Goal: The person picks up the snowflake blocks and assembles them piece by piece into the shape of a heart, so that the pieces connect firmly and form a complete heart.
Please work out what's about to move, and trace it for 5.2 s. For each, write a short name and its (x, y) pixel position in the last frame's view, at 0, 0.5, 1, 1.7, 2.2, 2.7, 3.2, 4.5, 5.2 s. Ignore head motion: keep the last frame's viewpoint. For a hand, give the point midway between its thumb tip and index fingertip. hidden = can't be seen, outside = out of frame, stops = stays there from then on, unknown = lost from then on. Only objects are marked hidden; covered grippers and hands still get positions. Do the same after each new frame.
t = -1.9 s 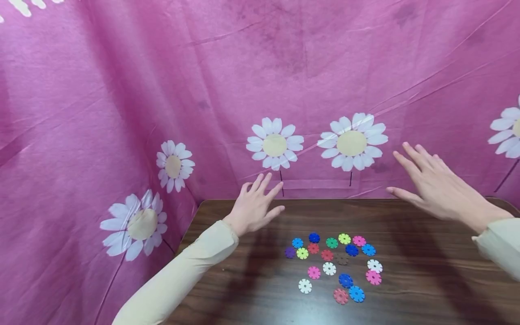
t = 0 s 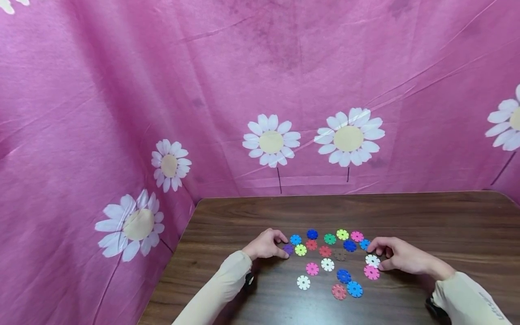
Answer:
purple snowflake block: (288, 249) (289, 249) (289, 249) (289, 248) (288, 248) (288, 247) (288, 247) (301, 210) (311, 209)
white snowflake block: (372, 261) (372, 261) (373, 259) (373, 259) (373, 259) (374, 259) (375, 256) (344, 216) (330, 218)
left hand: (296, 254) (296, 253) (296, 253) (297, 252) (296, 253) (296, 252) (295, 251) (308, 211) (319, 211)
right hand: (383, 263) (383, 264) (384, 265) (384, 264) (385, 264) (386, 264) (386, 260) (355, 219) (341, 221)

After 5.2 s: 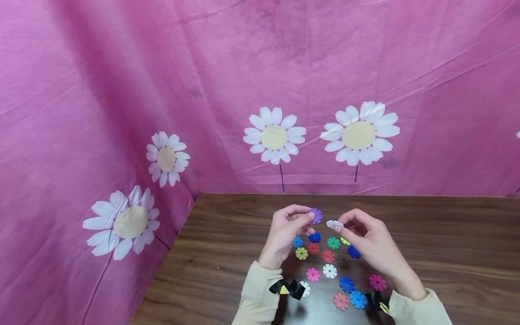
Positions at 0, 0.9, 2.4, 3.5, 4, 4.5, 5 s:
purple snowflake block: (314, 216) (316, 215) (320, 215) (304, 207) (307, 209) (309, 211) (311, 213)
white snowflake block: (335, 225) (328, 221) (328, 219) (312, 213) (314, 219) (313, 222) (312, 224)
right hand: (346, 228) (339, 227) (340, 226) (392, 211) (376, 233) (372, 242) (375, 245)

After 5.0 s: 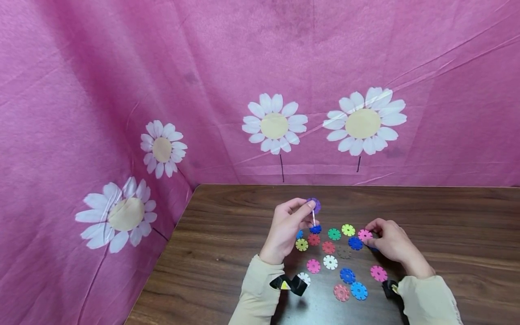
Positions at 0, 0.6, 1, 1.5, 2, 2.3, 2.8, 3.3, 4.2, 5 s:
purple snowflake block: (313, 206) (313, 207) (314, 207) (316, 207) (317, 207) (319, 207) (321, 208) stops
pink snowflake block: (365, 235) (368, 233) (369, 218) (362, 206) (344, 211) (339, 212) (335, 212) stops
right hand: (377, 237) (381, 235) (382, 220) (375, 208) (354, 214) (348, 216) (344, 216) stops

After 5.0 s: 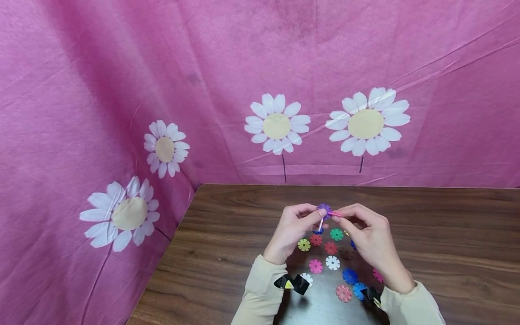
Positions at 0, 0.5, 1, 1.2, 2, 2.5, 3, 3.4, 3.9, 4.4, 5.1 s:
dark blue snowflake block: (357, 244) (357, 244) (357, 244) (357, 244) (357, 244) (358, 243) (358, 242) (357, 241) (362, 219) (354, 212) (347, 213)
right hand: (344, 219) (344, 221) (368, 210) (383, 205) (367, 242) (367, 247) (368, 247) (368, 243) (372, 219) (364, 211) (355, 212)

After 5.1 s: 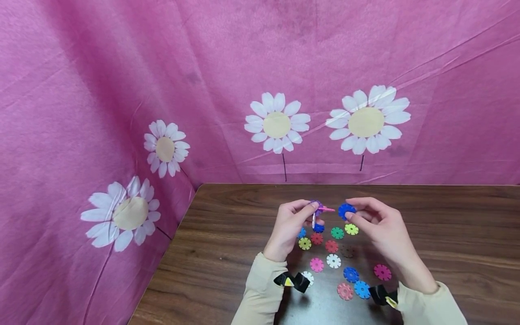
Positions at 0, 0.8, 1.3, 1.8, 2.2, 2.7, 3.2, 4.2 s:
purple snowflake block: (317, 209) (318, 209) (318, 209) (320, 210) (322, 211) (323, 211) (325, 225) (315, 211)
white snowflake block: (314, 220) (315, 221) (314, 221) (318, 222) (318, 223) (322, 223) (336, 239) (329, 220)
pink snowflake block: (327, 209) (327, 210) (327, 210) (330, 211) (331, 212) (333, 211) (336, 220) (322, 204)
dark blue snowflake block: (347, 211) (345, 211) (341, 211) (343, 211) (345, 211) (345, 211) (344, 214) (326, 194)
left hand: (329, 208) (329, 208) (329, 208) (332, 210) (334, 209) (336, 210) (349, 224) (333, 210)
right hand: (356, 210) (356, 210) (353, 210) (355, 209) (357, 210) (355, 209) (355, 210) (366, 221)

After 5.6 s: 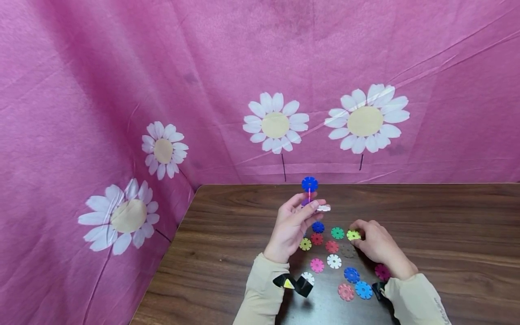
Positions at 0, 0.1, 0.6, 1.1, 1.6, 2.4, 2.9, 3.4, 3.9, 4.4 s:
purple snowflake block: (307, 203) (306, 203) (306, 203) (307, 204) (308, 205) (312, 209) (315, 212) (315, 214) (318, 215) (321, 215)
white snowflake block: (323, 208) (323, 208) (323, 208) (324, 209) (326, 210) (329, 212) (329, 213) (328, 216) (331, 214) (332, 214)
pink snowflake block: (310, 195) (309, 195) (309, 195) (310, 196) (311, 197) (314, 201) (315, 203) stops
yellow snowflake block: (353, 236) (354, 237) (356, 237) (349, 215) (343, 212) (342, 212) (343, 212) (341, 215) (344, 213) (347, 212)
left hand: (326, 200) (326, 200) (326, 199) (327, 200) (328, 201) (333, 204) (337, 209) stops
right hand: (362, 239) (363, 240) (364, 241) (356, 214) (353, 210) (351, 209) (352, 208) (349, 209) (353, 208) (354, 207)

